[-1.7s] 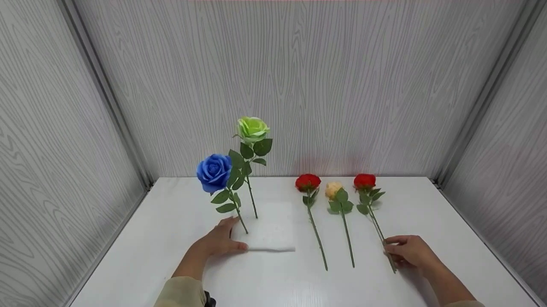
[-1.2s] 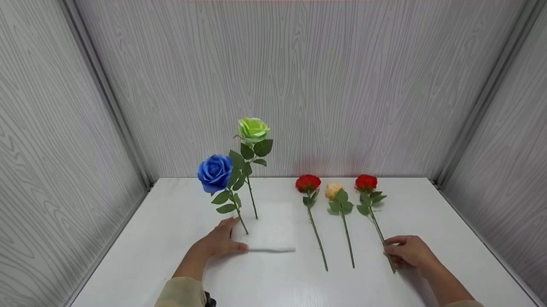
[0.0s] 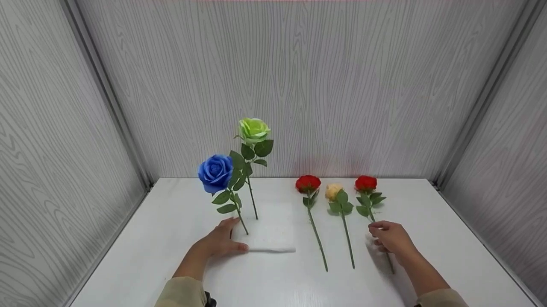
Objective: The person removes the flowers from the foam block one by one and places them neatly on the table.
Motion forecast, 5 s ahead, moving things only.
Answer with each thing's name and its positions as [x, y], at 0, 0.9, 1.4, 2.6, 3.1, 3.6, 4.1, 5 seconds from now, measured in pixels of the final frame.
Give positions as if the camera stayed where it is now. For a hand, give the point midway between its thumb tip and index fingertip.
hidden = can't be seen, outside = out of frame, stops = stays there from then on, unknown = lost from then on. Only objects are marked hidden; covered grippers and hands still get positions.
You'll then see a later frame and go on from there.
blue rose: [232, 194] [232, 194] [232, 194] [232, 194] [231, 196] [234, 209] [243, 211] [260, 202]
right hand: [366, 224] [317, 216] [290, 218] [244, 225] [240, 225] [240, 227] [242, 226] [245, 224]

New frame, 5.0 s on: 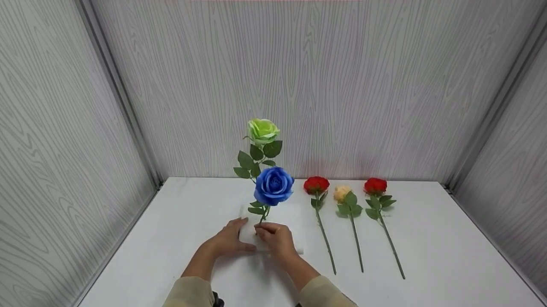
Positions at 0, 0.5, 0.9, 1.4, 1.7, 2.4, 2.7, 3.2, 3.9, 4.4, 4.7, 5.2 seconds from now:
blue rose: [268, 203] [273, 201] [282, 189] [282, 177] [284, 177] [298, 175] [308, 174] [319, 172] [336, 171] [346, 172] [352, 172] [360, 174]
right hand: [253, 224] [253, 223] [255, 220] [258, 218] [263, 217] [281, 215] [290, 214] [299, 211] [314, 210] [322, 210] [328, 210] [340, 210]

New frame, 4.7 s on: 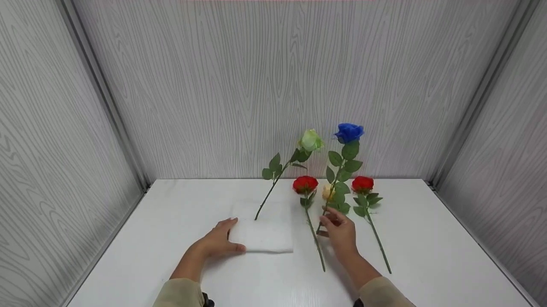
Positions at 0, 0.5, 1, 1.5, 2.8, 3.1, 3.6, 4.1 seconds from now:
blue rose: [339, 171] [347, 172] [352, 172] [366, 172] [405, 180] [407, 188] [409, 202] [406, 213]
right hand: [317, 208] [329, 208] [338, 207] [353, 210] [391, 215] [397, 221] [408, 234] [412, 240]

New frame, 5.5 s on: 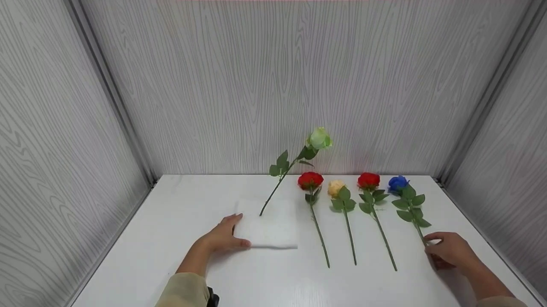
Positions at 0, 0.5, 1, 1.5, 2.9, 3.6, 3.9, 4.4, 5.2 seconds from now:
light green rose: [290, 168] [290, 168] [290, 168] [290, 168] [290, 168] [290, 168] [290, 168] [290, 168] [297, 184]
right hand: [422, 241] [420, 218] [393, 209] [359, 204] [290, 206] [269, 204] [265, 202] [265, 199] [263, 204]

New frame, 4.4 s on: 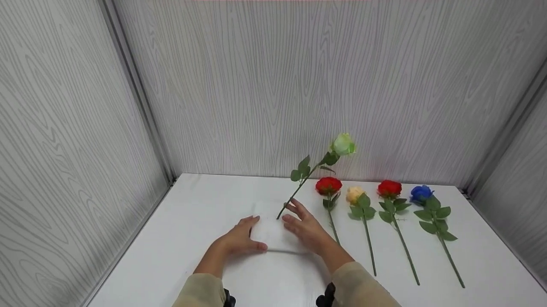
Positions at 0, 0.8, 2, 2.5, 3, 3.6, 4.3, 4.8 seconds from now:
light green rose: [310, 173] [317, 190] [328, 200] [331, 201] [335, 194] [323, 180] [317, 180] [323, 183]
right hand: [283, 203] [281, 208] [283, 208] [285, 208] [291, 206] [296, 204] [304, 204] [315, 208]

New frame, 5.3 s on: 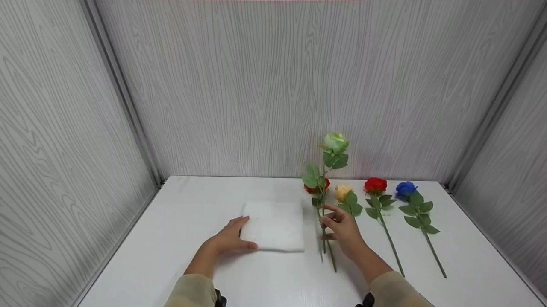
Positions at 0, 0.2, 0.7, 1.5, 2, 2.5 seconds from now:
light green rose: [324, 182] [331, 183] [345, 184] [368, 191] [383, 196] [401, 200]
right hand: [318, 208] [325, 208] [343, 209] [367, 217] [382, 222] [399, 227]

